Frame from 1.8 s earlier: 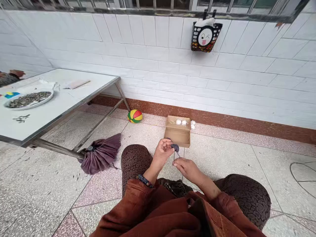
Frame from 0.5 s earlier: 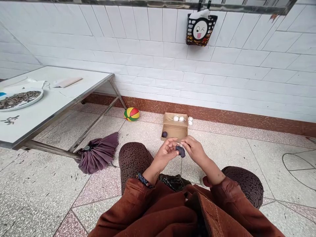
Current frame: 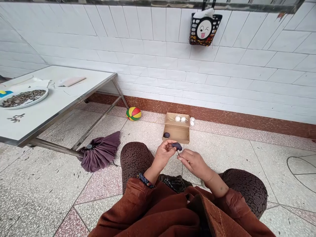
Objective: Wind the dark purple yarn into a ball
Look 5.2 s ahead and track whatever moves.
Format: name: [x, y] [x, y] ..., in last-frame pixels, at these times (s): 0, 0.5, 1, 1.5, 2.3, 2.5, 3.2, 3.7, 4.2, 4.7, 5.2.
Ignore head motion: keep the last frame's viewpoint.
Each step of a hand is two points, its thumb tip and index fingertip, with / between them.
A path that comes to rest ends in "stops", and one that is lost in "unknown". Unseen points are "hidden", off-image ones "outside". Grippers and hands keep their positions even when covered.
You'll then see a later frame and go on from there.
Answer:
dark purple yarn ball: [177, 147] [178, 146] [180, 152] [176, 146] [180, 151] [177, 149] [180, 149] [183, 153] [173, 147] [181, 153] [178, 151]
left hand: [177, 148]/[176, 143] [177, 149]/[176, 143] [180, 155]/[179, 141] [177, 149]/[175, 145] [181, 156]/[179, 148] [178, 153]/[176, 147] [181, 153]/[178, 148] [185, 159]/[181, 152] [176, 150]/[171, 145] [184, 159]/[179, 149] [181, 156]/[176, 151]
right hand: [179, 158]/[177, 160] [180, 153]/[178, 155] [183, 145]/[182, 148] [181, 155]/[179, 158] [183, 150]/[184, 154] [181, 156]/[179, 158] [183, 157]/[181, 159] [184, 145]/[183, 149] [180, 165]/[178, 167] [184, 148]/[183, 151] [181, 162]/[179, 165]

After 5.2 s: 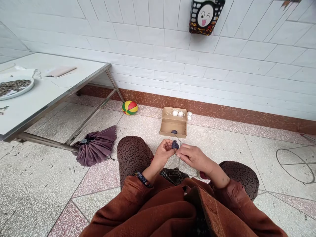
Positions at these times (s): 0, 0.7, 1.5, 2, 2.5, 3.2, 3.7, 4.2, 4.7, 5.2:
dark purple yarn ball: [175, 145] [173, 144] [173, 144] [180, 152] [170, 143] [176, 147] [175, 148] [180, 151] [181, 153] [175, 148]
left hand: [179, 150]/[173, 144] [176, 147]/[172, 142] [176, 148]/[172, 142] [181, 159]/[178, 150] [173, 147]/[169, 141] [179, 152]/[176, 143] [179, 153]/[176, 147] [182, 154]/[181, 149] [183, 158]/[181, 152] [177, 151]/[175, 145]
right hand: [178, 155]/[176, 158] [178, 157]/[177, 161] [178, 155]/[177, 158] [178, 142]/[178, 145] [174, 158]/[174, 160] [178, 150]/[179, 155] [177, 149]/[175, 150] [182, 145]/[178, 147] [182, 144]/[180, 147] [178, 155]/[177, 158]

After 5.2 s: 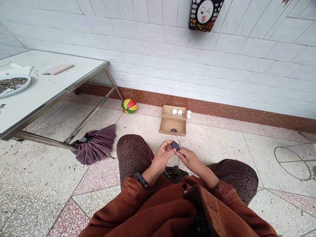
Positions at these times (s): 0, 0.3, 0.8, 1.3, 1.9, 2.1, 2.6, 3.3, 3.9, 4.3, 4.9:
dark purple yarn ball: [175, 146] [175, 148] [180, 153] [174, 146] [176, 149] [170, 145] [173, 148] [172, 141] [173, 114] [172, 104] [171, 96]
left hand: [177, 149]/[175, 143] [177, 153]/[176, 146] [181, 156]/[176, 144] [176, 149]/[173, 142] [176, 153]/[173, 142] [171, 147]/[169, 141] [173, 151]/[171, 142] [172, 146]/[168, 133] [173, 117]/[170, 106] [174, 107]/[170, 99] [173, 100]/[170, 91]
right hand: [177, 153]/[176, 156] [179, 154]/[177, 155] [179, 145]/[181, 147] [175, 154]/[175, 157] [176, 142]/[176, 145] [172, 153]/[172, 157] [173, 138]/[172, 141] [172, 138]/[172, 143] [173, 108]/[173, 113] [174, 100]/[172, 103] [175, 96]/[173, 99]

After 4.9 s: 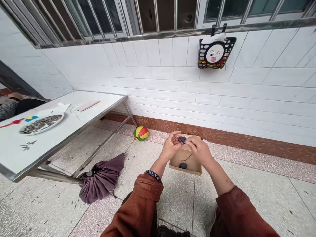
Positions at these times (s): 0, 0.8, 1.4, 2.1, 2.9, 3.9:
dark purple yarn ball: [182, 140] [200, 146] [194, 148] [190, 143] [198, 153] [192, 149]
left hand: [185, 144]/[181, 133] [200, 147]/[200, 137] [196, 152]/[196, 141] [192, 146]/[189, 141] [197, 155]/[196, 146] [193, 151]/[191, 145]
right hand: [186, 142]/[185, 144] [203, 141]/[200, 143] [199, 144]/[196, 147] [193, 152]/[190, 154] [198, 145]/[199, 150] [194, 155]/[190, 154]

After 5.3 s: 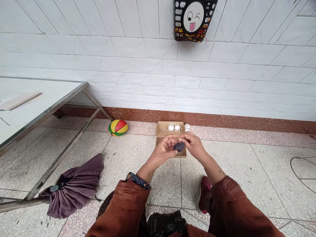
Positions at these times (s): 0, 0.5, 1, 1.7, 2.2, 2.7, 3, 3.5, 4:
dark purple yarn ball: [179, 147] [171, 139] [172, 138] [174, 142] [174, 140] [172, 141] [179, 147] [171, 140] [181, 149]
left hand: [180, 153]/[178, 138] [173, 145]/[172, 137] [173, 143]/[172, 134] [176, 147]/[172, 133] [173, 143]/[173, 137] [175, 145]/[169, 135] [180, 152]/[176, 137] [173, 143]/[170, 137] [183, 152]/[180, 139]
right hand: [180, 138]/[179, 141] [174, 147]/[172, 150] [177, 142]/[176, 145] [179, 140]/[178, 143] [176, 147]/[176, 149] [175, 150]/[176, 153] [181, 139]/[181, 142] [177, 148]/[175, 150] [181, 141]/[179, 143]

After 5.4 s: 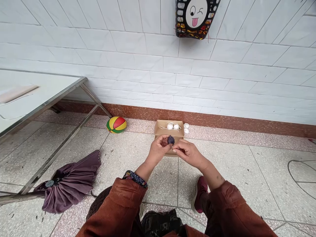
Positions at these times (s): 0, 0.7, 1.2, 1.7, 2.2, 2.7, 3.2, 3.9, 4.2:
dark purple yarn ball: [171, 140] [168, 140] [174, 147] [167, 139] [172, 141] [173, 146] [166, 140] [172, 143] [167, 141]
left hand: [173, 145]/[170, 137] [170, 143]/[166, 133] [173, 152]/[173, 136] [170, 143]/[168, 134] [172, 146]/[171, 136] [175, 152]/[173, 137] [168, 142]/[166, 136] [173, 147]/[172, 138] [170, 144]/[168, 137]
right hand: [174, 150]/[173, 152] [171, 151]/[170, 153] [177, 140]/[175, 143] [170, 154]/[168, 155] [177, 143]/[174, 144] [176, 144]/[174, 147] [169, 151]/[168, 153] [176, 144]/[173, 147] [169, 155]/[168, 157]

